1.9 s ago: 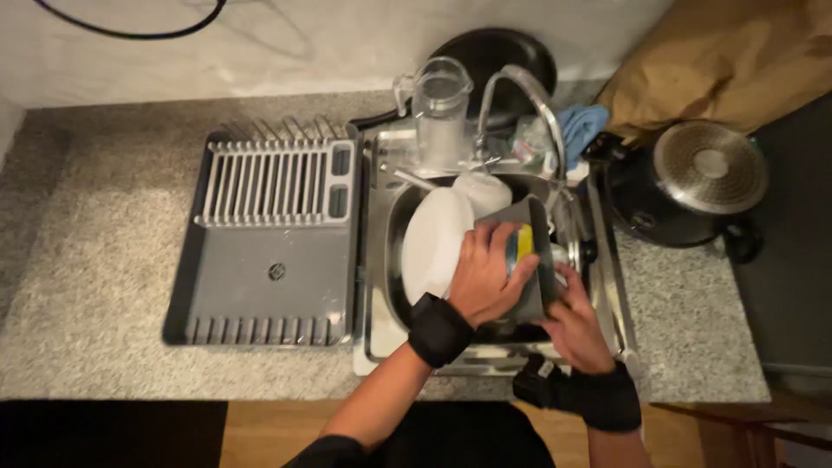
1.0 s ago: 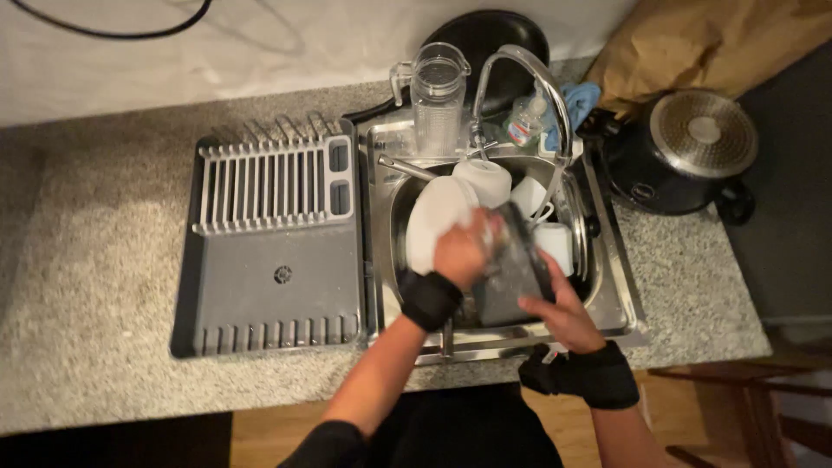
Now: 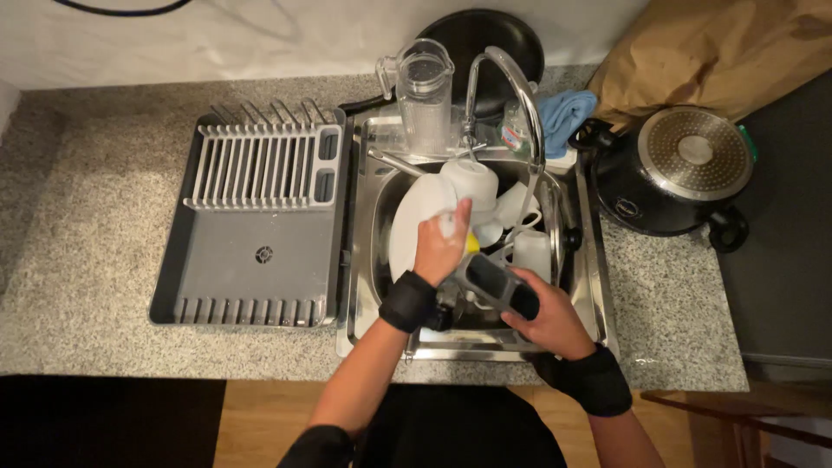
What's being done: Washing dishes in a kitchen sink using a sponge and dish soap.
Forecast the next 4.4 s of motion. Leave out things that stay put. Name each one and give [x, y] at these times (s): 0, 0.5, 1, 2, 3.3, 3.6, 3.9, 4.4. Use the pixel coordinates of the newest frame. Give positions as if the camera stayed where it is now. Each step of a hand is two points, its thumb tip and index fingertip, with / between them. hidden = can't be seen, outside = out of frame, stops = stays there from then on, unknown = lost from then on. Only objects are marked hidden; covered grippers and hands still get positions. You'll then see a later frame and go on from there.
gray plastic cutlery holder: [498, 285] [490, 271] [474, 290] stops
yellow and blue sponge: [469, 241] [486, 237] [503, 235] [489, 200] [477, 273] [476, 268] [467, 260] [458, 265]
clear dish soap pump bottle: [517, 130] [517, 130] [517, 130] [553, 121] [532, 277] [610, 263] [646, 265] [645, 262]
left hand: [468, 208]/[469, 220] [510, 242]/[488, 221] [516, 205]/[517, 181] [500, 168]/[495, 167] [458, 234]/[494, 254] [486, 261]/[496, 260] [461, 230]/[483, 250] [466, 244]/[470, 254]
right hand: [502, 316]/[508, 269] [506, 290]/[521, 254] [551, 144]/[563, 119] [532, 128]/[558, 120] [547, 287]/[538, 261] [598, 272]/[630, 259] [632, 270]/[675, 274] [527, 311]/[544, 306]

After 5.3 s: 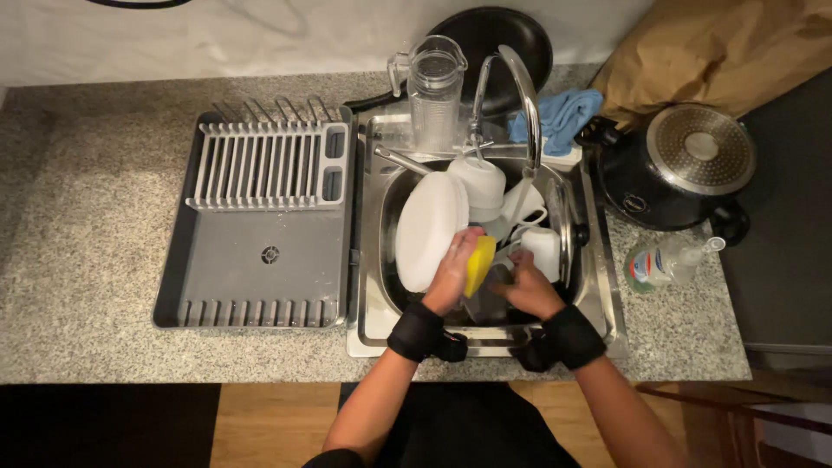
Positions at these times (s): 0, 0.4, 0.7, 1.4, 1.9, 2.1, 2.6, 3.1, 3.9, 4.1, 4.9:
gray plastic cutlery holder: [491, 289] [567, 276] [647, 260] [656, 267] [626, 251] [597, 232] [578, 246] [586, 246] [593, 272] [579, 255] [633, 253]
yellow and blue sponge: [478, 263] [512, 227] [518, 239] [536, 257] [499, 219] [560, 266] [544, 270] [548, 256] [473, 263] [472, 234] [535, 248]
left hand: [468, 237]/[479, 232] [533, 228]/[507, 209] [530, 255]/[529, 239] [540, 261]/[548, 252] [511, 223]/[499, 196] [576, 295]/[573, 241] [556, 282]/[551, 260] [557, 269]/[547, 238] [498, 291]/[501, 253] [511, 243]/[489, 213] [555, 273]/[562, 246]
right hand: [491, 288]/[514, 257] [538, 284]/[547, 266] [570, 274]/[578, 255] [542, 296]/[556, 261] [559, 278]/[576, 251] [569, 266]/[576, 247] [564, 278]/[570, 260] [561, 268]/[566, 249] [547, 287]/[579, 234] [538, 282]/[559, 252] [543, 279]/[561, 247]

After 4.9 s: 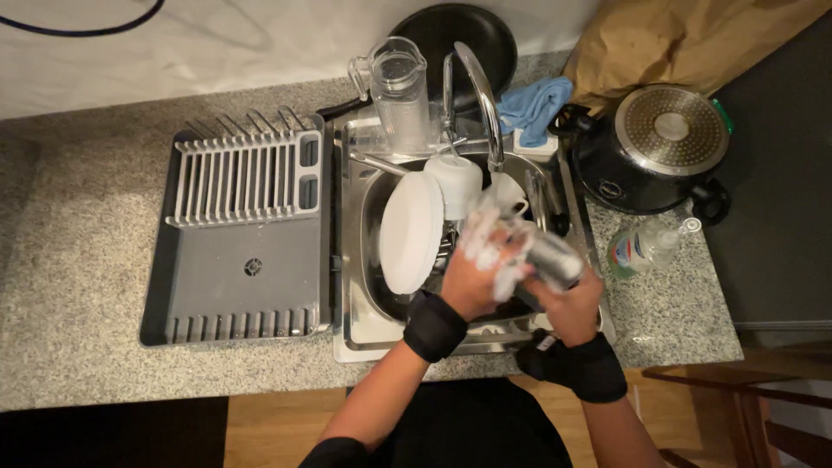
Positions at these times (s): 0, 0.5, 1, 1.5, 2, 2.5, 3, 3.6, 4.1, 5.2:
gray plastic cutlery holder: [526, 254] [529, 235] [524, 259] [497, 274] [509, 275] [532, 267] [524, 256] [507, 245] [502, 246] [539, 278]
yellow and blue sponge: [502, 247] [523, 253] [462, 215] [455, 229] [463, 238] [512, 235] [499, 240] [537, 288] [524, 283] [502, 273]
left hand: [524, 270]/[528, 243] [533, 255]/[519, 240] [471, 219]/[460, 189] [477, 256]/[475, 227] [488, 254]/[477, 228] [525, 260]/[501, 211] [517, 239]/[500, 218] [558, 299]/[546, 277] [538, 304]/[534, 286] [520, 294]/[514, 254]
right hand: [516, 277]/[533, 243] [545, 259]/[554, 234] [540, 279]/[550, 244] [537, 316]/[515, 288] [536, 282]/[558, 233] [541, 281]/[575, 234] [556, 272]/[544, 217] [568, 262]/[532, 216] [558, 265]/[524, 223] [554, 308]/[555, 263]

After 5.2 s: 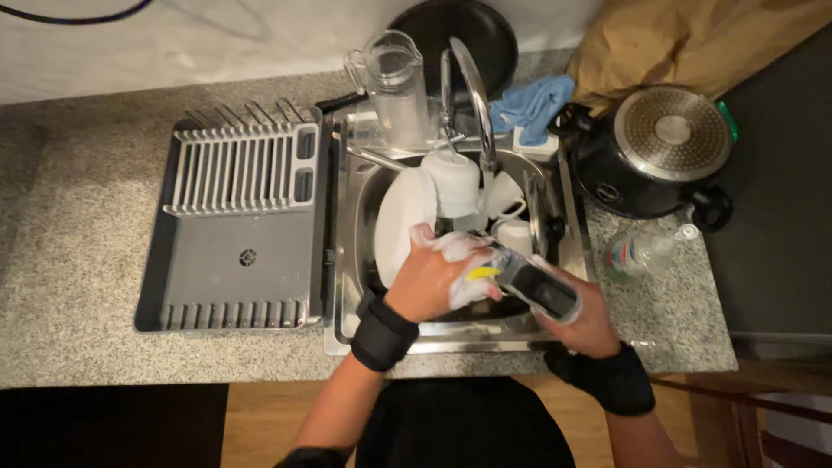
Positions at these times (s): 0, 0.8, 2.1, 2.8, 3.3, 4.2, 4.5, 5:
gray plastic cutlery holder: [520, 279] [502, 286] [493, 289] [503, 284] [493, 276] [515, 281] [507, 280] [472, 268]
yellow and blue sponge: [478, 273] [464, 264] hidden [458, 271] [467, 274] [517, 297] [503, 295] [481, 292]
left hand: [495, 295]/[491, 254] [465, 291]/[480, 270] [475, 305]/[474, 288] [466, 287]/[468, 266] [481, 292]/[469, 262] [534, 325]/[530, 291] [539, 338]/[546, 302] [508, 323]/[500, 295]
right hand: [534, 311]/[537, 264] [512, 313]/[515, 268] [529, 325]/[510, 283] [515, 308]/[520, 267] [501, 303]/[499, 263] [533, 295]/[528, 252] [530, 293]/[516, 259] [495, 290]/[482, 255]

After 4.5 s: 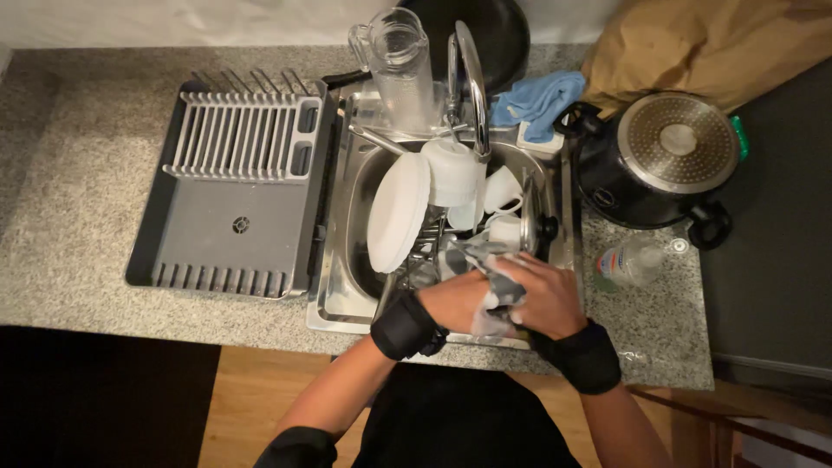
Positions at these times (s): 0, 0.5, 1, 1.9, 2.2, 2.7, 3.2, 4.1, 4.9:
gray plastic cutlery holder: [486, 276] [453, 260] [442, 261] [459, 267] [469, 274] [460, 254] [446, 274] [442, 245] [447, 253]
yellow and blue sponge: [478, 291] [457, 285] [439, 280] [445, 286] [423, 257] [440, 252] [412, 229] [415, 244] [394, 227]
left hand: [510, 337]/[522, 301] [482, 318]/[478, 290] [453, 310]/[440, 289] [452, 312]/[448, 269] [424, 269]/[427, 252] [438, 263]/[442, 267] [440, 236]/[430, 226] [425, 248]/[401, 229] [421, 224]/[403, 207]
right hand: [508, 292]/[497, 256] [474, 284]/[464, 249] [457, 297]/[460, 250] [473, 304]/[490, 263] [480, 294]/[494, 261] [462, 280]/[479, 245] [446, 302]/[464, 240] [433, 273]/[478, 210] [465, 272]/[488, 231]

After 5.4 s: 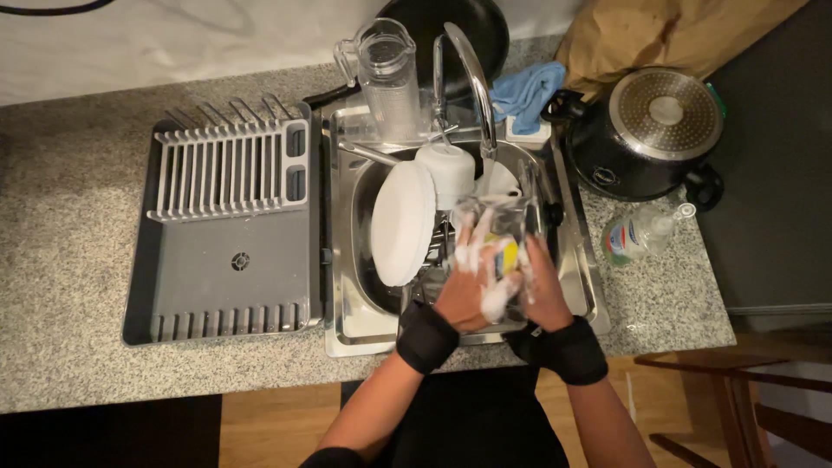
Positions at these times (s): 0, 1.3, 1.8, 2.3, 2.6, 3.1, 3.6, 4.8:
gray plastic cutlery holder: [494, 247] [521, 238] [526, 238] [504, 249] [515, 245] [505, 252] [526, 235] [533, 245]
yellow and blue sponge: [504, 257] [468, 243] [465, 246] [487, 282] [483, 269] [469, 227] [461, 250] [468, 221]
left hand: [515, 277]/[505, 236] [478, 251]/[467, 234] [476, 255]/[446, 215] [508, 273]/[494, 221] [495, 284]/[489, 224] [479, 241]/[453, 206] [462, 252]/[454, 232] [479, 258]/[498, 223]
right hand: [497, 281]/[512, 240] [550, 254]/[547, 247] [551, 254]/[549, 248] [537, 261]/[534, 251] [547, 255]/[544, 247] [507, 268]/[524, 239] [522, 249]/[571, 206] [578, 266]/[549, 248]

